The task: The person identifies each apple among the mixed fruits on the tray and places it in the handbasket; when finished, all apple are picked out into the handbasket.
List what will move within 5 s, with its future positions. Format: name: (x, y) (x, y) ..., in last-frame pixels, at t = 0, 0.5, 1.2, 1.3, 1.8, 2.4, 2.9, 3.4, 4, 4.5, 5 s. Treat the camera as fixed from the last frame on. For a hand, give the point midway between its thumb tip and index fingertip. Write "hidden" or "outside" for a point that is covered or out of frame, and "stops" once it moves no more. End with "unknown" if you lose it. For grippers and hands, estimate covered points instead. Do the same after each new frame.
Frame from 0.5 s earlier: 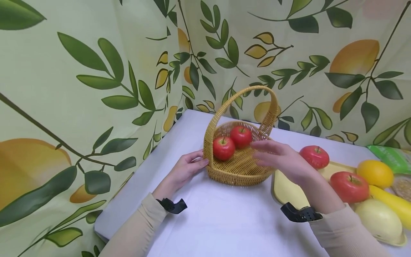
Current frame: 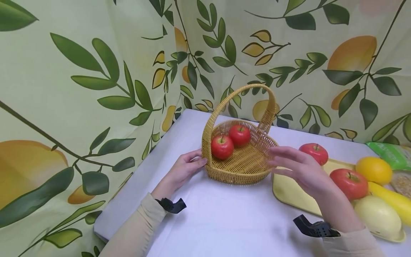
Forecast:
red apple: (349, 184) (349, 184) (349, 184) (349, 184) (349, 184) (352, 182) (342, 183) (333, 184) (323, 183) (318, 181) (317, 181)
right hand: (276, 154) (297, 161) (317, 161) (320, 160) (338, 160) (357, 163) (350, 169) (341, 175) (324, 175) (319, 173) (317, 176)

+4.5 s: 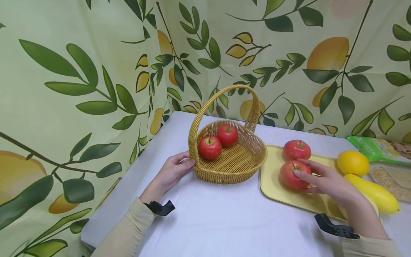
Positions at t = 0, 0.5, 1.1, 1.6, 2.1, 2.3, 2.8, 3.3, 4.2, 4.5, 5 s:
red apple: (295, 175) (294, 175) (289, 175) (290, 167) (288, 163) (285, 163) (284, 162) (282, 155) (272, 150) (270, 148) (264, 146)
right hand: (303, 168) (301, 171) (293, 171) (297, 163) (297, 159) (294, 160) (293, 155) (290, 148) (281, 142) (279, 140) (272, 139)

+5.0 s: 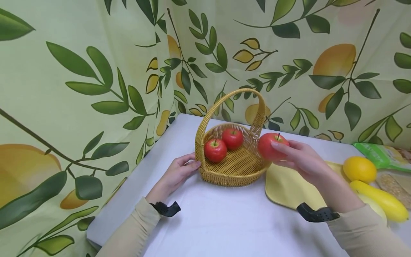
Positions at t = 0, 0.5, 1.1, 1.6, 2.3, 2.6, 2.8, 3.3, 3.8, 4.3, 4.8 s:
red apple: (273, 147) (270, 147) (265, 148) (260, 147) (255, 149) (252, 151) (251, 152) (249, 154) (247, 154) (244, 153) (243, 156)
right hand: (278, 143) (274, 144) (270, 145) (264, 144) (259, 146) (255, 148) (254, 149) (252, 151) (250, 150) (247, 149) (245, 151)

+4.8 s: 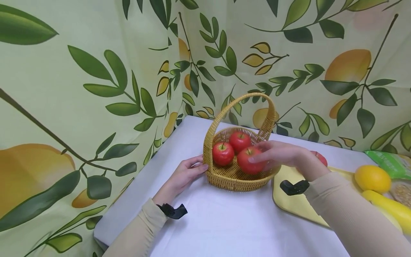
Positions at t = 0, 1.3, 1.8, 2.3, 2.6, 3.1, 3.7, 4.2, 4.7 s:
red apple: (251, 160) (244, 167) (240, 167) (238, 170) stops
right hand: (254, 155) (244, 164) (241, 165) (241, 166) (239, 166) (238, 164) (252, 158) (277, 156) (295, 155)

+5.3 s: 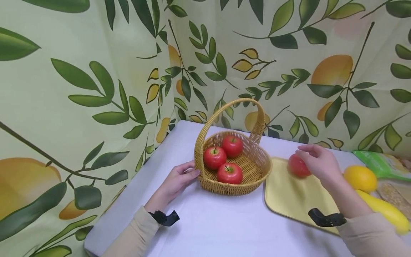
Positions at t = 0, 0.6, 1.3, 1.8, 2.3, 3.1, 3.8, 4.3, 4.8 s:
red apple: (299, 166) (299, 166) (302, 166) (302, 168) (298, 167) (295, 163) (289, 159) (286, 155) (279, 153)
right hand: (302, 151) (315, 153) (313, 161) (310, 166) (307, 163) (300, 157) (296, 152) (293, 150) (289, 147)

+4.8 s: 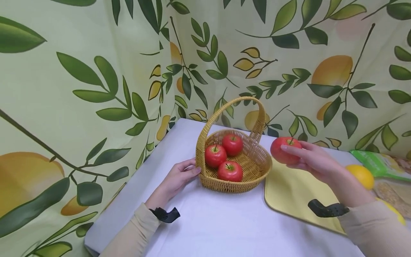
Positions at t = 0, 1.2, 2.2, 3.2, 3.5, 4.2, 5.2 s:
red apple: (286, 151) (275, 151) (262, 155) (252, 159) (251, 160) stops
right hand: (289, 146) (278, 146) (263, 151) (254, 155) (253, 155) (252, 155) (247, 159)

